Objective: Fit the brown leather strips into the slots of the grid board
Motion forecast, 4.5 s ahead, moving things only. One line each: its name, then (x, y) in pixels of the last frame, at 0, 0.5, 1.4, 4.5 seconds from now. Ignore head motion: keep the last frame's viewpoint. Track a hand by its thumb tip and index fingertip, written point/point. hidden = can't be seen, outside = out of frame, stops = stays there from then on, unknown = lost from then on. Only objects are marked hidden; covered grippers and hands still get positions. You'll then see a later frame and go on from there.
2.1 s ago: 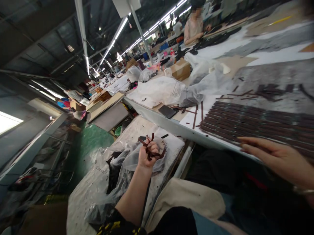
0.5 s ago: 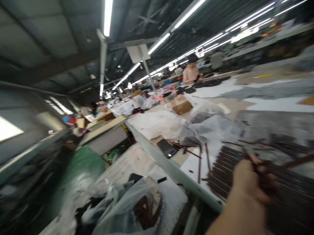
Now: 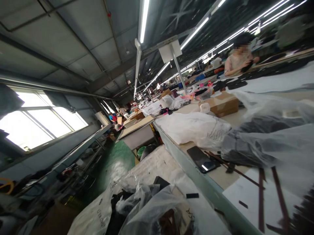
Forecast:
bunch of brown leather strips: hidden outside outside (285, 174)

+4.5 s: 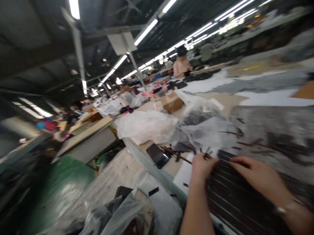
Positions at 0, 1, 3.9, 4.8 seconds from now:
bunch of brown leather strips: (206, 155) (208, 155) (226, 168) (217, 159)
left hand: (224, 162)/(218, 163) (220, 158)/(216, 161) (253, 167)/(252, 168) (230, 158)/(230, 159)
right hand: (225, 162)/(223, 162) (238, 165)/(237, 164) (248, 161)/(243, 160) (262, 167)/(262, 168)

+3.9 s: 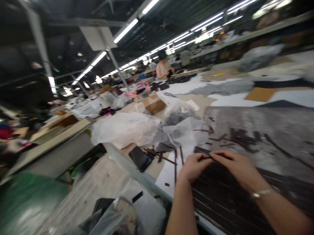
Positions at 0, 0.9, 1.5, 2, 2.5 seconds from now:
bunch of brown leather strips: (200, 163) (193, 156) (197, 167) hidden hidden
brown leather strip: (209, 155) (212, 154) (215, 161) (218, 163) (217, 164)
left hand: (219, 160)/(219, 161) (203, 154)/(204, 155) (206, 163)/(212, 161) (206, 167)/(214, 162) (206, 167)/(213, 164)
right hand: (216, 155)/(213, 155) (227, 159)/(227, 159) (223, 162)/(222, 162) (225, 164)/(223, 162) (225, 165)/(223, 161)

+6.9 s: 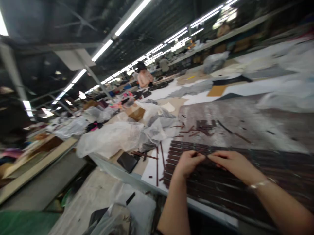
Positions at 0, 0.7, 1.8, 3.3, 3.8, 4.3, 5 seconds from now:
bunch of brown leather strips: (194, 161) hidden hidden hidden hidden (206, 166) (211, 164)
brown leather strip: (206, 157) (197, 151) (198, 151) (202, 154) (203, 153) hidden hidden
brown leather strip: hidden hidden hidden hidden hidden (214, 153) (224, 152)
left hand: (208, 158)/(208, 161) (188, 152)/(190, 150) (188, 156)/(193, 151) (191, 160)/(196, 154) (191, 155)/(195, 151) (215, 156)/(208, 142) (222, 154)/(218, 157)
right hand: (209, 157)/(212, 162) (206, 150)/(207, 155) (204, 150)/(206, 154) (211, 153)/(212, 156) (215, 155)/(209, 156) (219, 152)/(216, 157) (230, 151)/(229, 153)

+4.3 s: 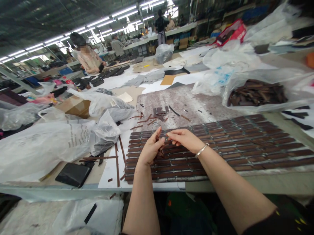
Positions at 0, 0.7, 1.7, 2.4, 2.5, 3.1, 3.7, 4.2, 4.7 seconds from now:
bunch of brown leather strips: (160, 150) (164, 146) hidden hidden hidden hidden (168, 146) (179, 145) hidden
brown leather strip: (165, 136) (172, 133) (165, 134) (172, 137) (172, 137) (172, 137) hidden hidden hidden
left hand: (165, 139)/(161, 127) (170, 135)/(168, 139) (155, 135)/(156, 134) (164, 144)/(168, 138) (164, 144)/(168, 138) (164, 144)/(168, 138) (170, 131)/(171, 130) (181, 128)/(180, 128) unknown
right hand: (168, 135)/(167, 139) (176, 131)/(176, 133) (173, 132)/(175, 136) (176, 134)/(178, 136) (176, 134)/(179, 136) (178, 135)/(179, 137) (182, 130)/(177, 129) (183, 135)/(181, 138) (191, 129)/(191, 133)

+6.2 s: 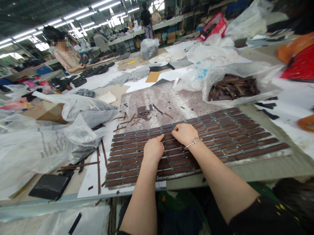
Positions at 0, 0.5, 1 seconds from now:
brown leather strip: (168, 134) (166, 133) (160, 135)
left hand: (159, 142)/(163, 135) (158, 138)/(163, 134) (153, 128)/(153, 126)

